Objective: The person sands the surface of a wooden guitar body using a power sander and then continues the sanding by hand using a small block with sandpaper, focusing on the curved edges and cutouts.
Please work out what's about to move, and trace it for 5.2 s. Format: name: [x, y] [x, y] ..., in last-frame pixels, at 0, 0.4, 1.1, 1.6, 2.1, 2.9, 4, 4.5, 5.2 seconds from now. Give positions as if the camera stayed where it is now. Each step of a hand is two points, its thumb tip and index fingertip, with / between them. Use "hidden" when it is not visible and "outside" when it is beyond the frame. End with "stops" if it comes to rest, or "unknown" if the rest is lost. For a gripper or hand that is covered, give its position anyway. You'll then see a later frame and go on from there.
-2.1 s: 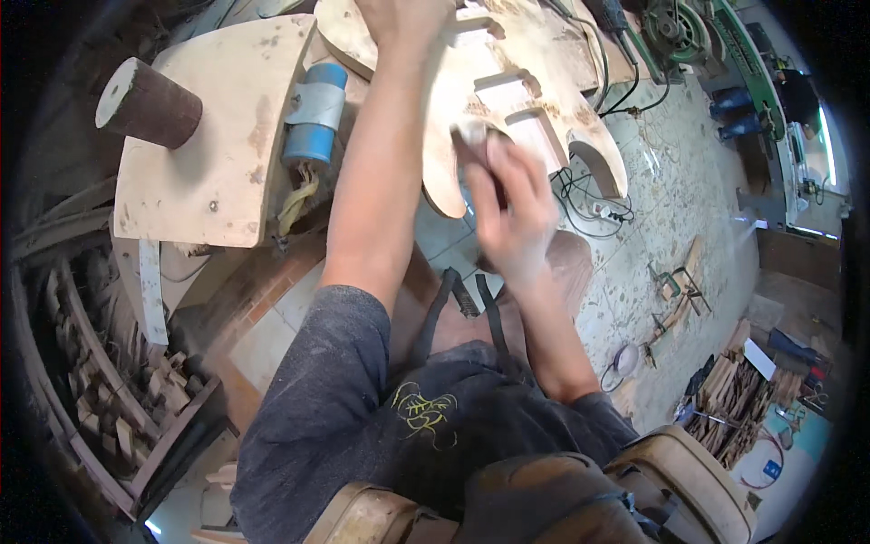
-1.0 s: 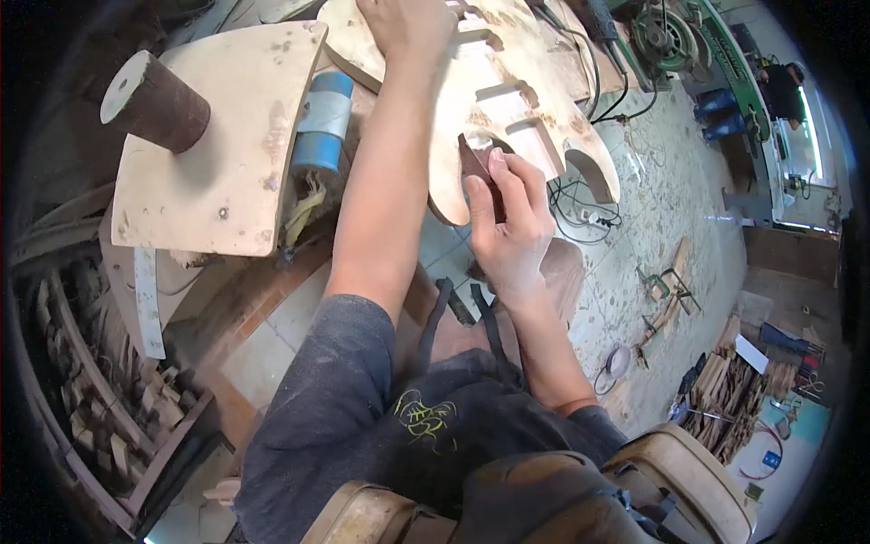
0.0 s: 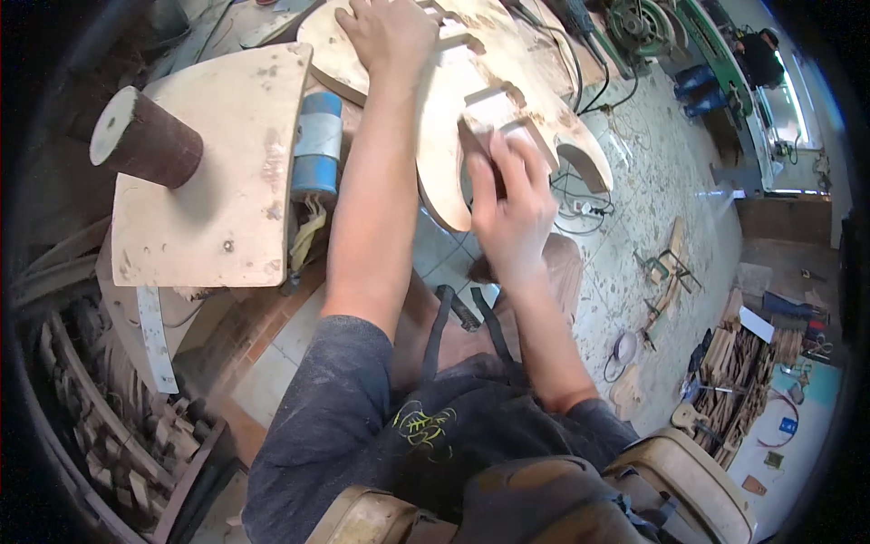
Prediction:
sandpaper-wrapped tube: [489, 160] [488, 154] [573, 329] [594, 284] [537, 289] [549, 262] [530, 158] [539, 165] [536, 174]
wooden guitar body: [466, 76] [470, 73] [432, 70] [494, 78] [494, 78] [494, 78] [477, 97] stops
left hand: [430, 3]/outside [434, 6]/outside [415, 12]/outside [536, 111]/[515, 99] [537, 286]/[527, 255] [549, 285]/[552, 209] outside outside outside
right hand: [480, 147]/[496, 124] [477, 151]/[493, 128] [584, 302]/[577, 295] [597, 282]/[602, 256] [548, 328]/[548, 253] [558, 278]/[561, 241] [521, 175]/[545, 139] stops

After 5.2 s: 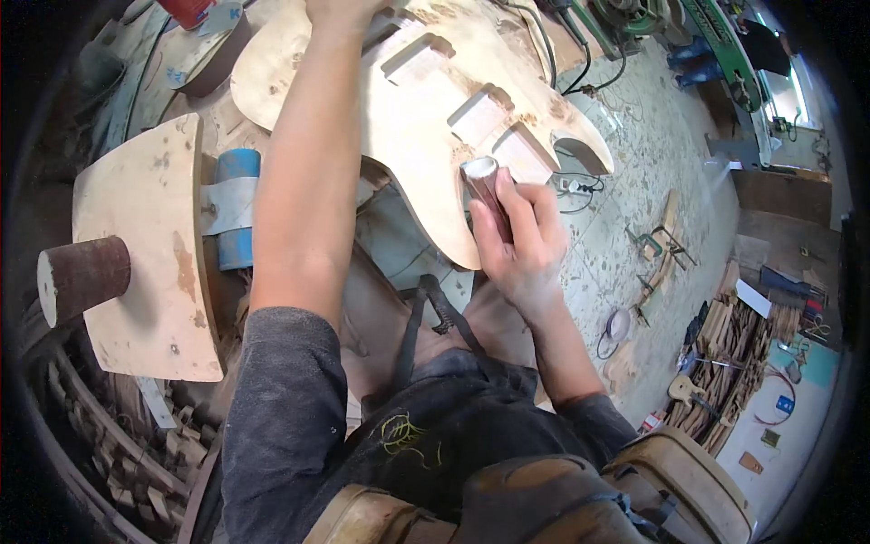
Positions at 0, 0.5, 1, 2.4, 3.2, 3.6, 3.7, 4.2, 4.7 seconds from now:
sandpaper-wrapped tube: [491, 197] [490, 198] [490, 195] [484, 174] [487, 189] [507, 191] [490, 170] [491, 183] [488, 172]
right hand: [480, 196]/[498, 161] [481, 191]/[499, 160] [480, 188]/[498, 156] [474, 187]/[490, 152] [478, 197]/[496, 165] [494, 197]/[513, 165] [480, 178]/[496, 144] [480, 190]/[495, 154] [480, 187]/[494, 155]

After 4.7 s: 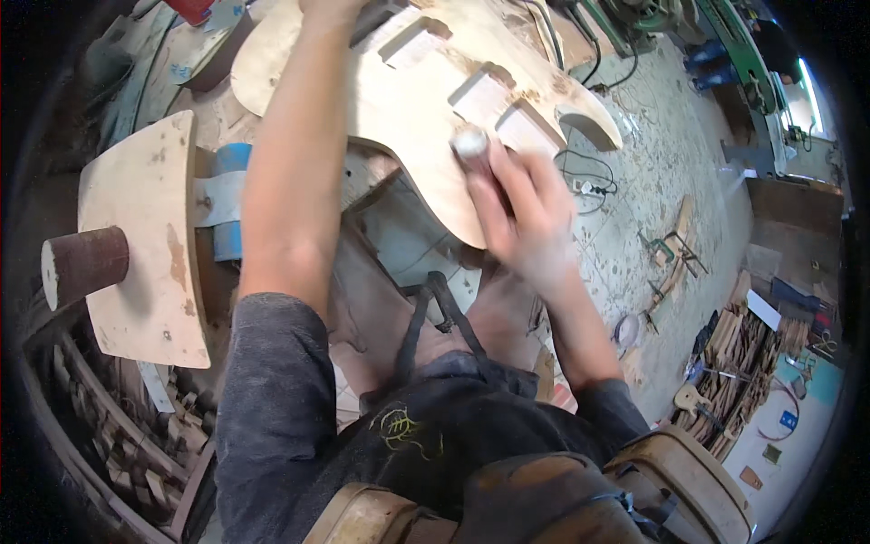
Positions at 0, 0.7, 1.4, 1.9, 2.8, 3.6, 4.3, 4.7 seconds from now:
sandpaper-wrapped tube: [484, 169] [463, 130] [483, 179] [510, 180] [485, 123] [471, 151] [473, 168] [487, 217]
right hand: [476, 184]/[490, 151] [467, 163]/[476, 124] [474, 174]/[481, 135] [498, 185]/[514, 149] [479, 150]/[493, 114] [471, 178]/[484, 139] [469, 182]/[481, 142] [475, 219]/[485, 176]

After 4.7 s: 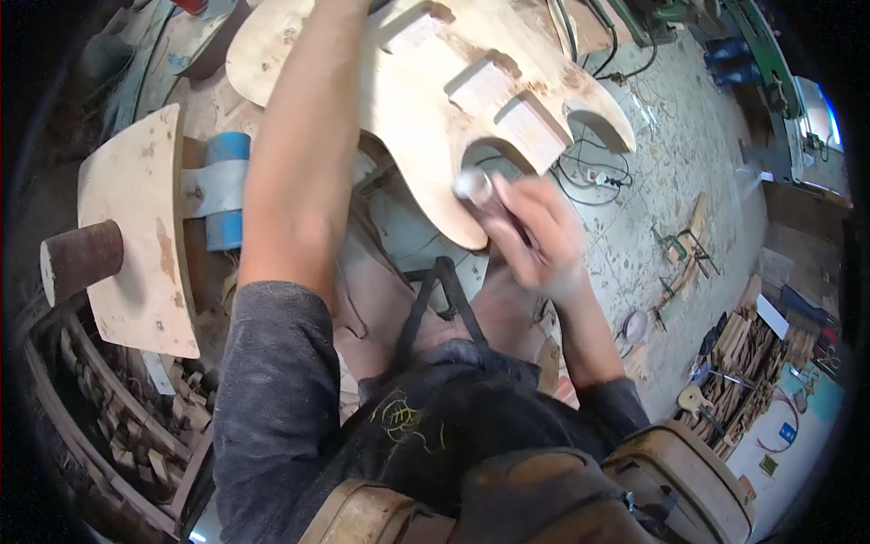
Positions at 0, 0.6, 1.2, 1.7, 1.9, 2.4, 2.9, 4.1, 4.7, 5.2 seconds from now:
sandpaper-wrapped tube: [492, 208] [482, 218] [528, 200] [530, 230] [452, 183] [533, 293] [521, 290] [455, 155] [484, 279] [481, 283]
wooden guitar body: [434, 58] [433, 61] [429, 56] [433, 53] [437, 53] [438, 56] [438, 56] [439, 53] [420, 78] [422, 75]
left hand: outside outside outside outside outside [419, 46]/[379, 3] [420, 196]/[409, 215] [434, 200]/[439, 167] [400, 201]/[397, 188] [349, 182]/[389, 182]
right hand: [479, 209]/[491, 165] [481, 229]/[479, 181] [515, 212]/[526, 170] [526, 239]/[534, 201] [471, 211]/[467, 164] [554, 260]/[548, 249] [541, 254]/[532, 236] [470, 169]/[472, 129] [489, 277]/[484, 244] [480, 269]/[480, 233]

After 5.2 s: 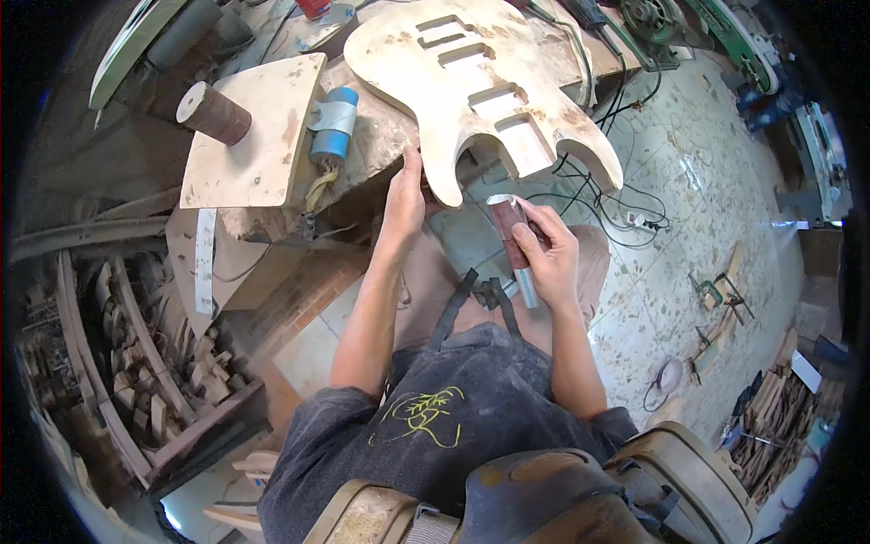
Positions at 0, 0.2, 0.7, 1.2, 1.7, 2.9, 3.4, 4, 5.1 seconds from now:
sandpaper-wrapped tube: [515, 242] [501, 222] [474, 151] [479, 158] [484, 158] [495, 127] [509, 212] [552, 275] [565, 253]
left hand: [418, 149]/[447, 161] [425, 149]/[445, 158] [437, 141]/[457, 157] [446, 137]/[458, 152] [449, 139]/[461, 151] [451, 136]/[473, 148] [441, 147]/[441, 167] [488, 132]/[482, 116] [572, 224]/[567, 203]
right hand: [515, 227]/[515, 200] [499, 204]/[504, 177] [468, 150]/[486, 121] [478, 144]/[494, 121] [477, 149]/[492, 127] [483, 123]/[502, 98] [499, 188]/[510, 165] [551, 243]/[549, 235] [585, 245]/[585, 199]

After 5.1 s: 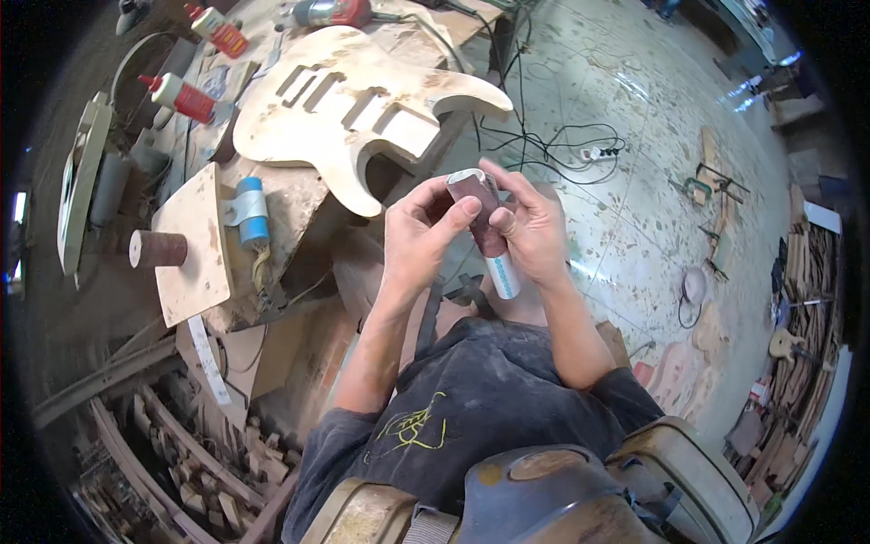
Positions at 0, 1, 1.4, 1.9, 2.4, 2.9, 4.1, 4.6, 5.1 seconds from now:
sandpaper-wrapped tube: [484, 228] [552, 220] [537, 212] [529, 234] [489, 238] [413, 203] [371, 147] [388, 170] [396, 179]
wooden guitar body: [343, 102] [343, 102] [343, 102] [343, 102] [343, 102] [343, 102] [379, 105] stops
left hand: [473, 200]/[469, 180] [537, 197]/[542, 162] [513, 215]/[515, 178] [518, 273]/[502, 208] [488, 265]/[474, 213] [401, 217]/[394, 169] [328, 41]/[296, 35] [327, 40]/[296, 39] [322, 44]/[307, 49]
right hand: [496, 213]/[484, 168] [578, 243]/[536, 217] [531, 261]/[569, 205] [504, 268]/[533, 223] [477, 277]/[501, 232] [427, 219]/[430, 180] [381, 171]/[377, 131] [395, 181]/[390, 145] [398, 188]/[392, 153]

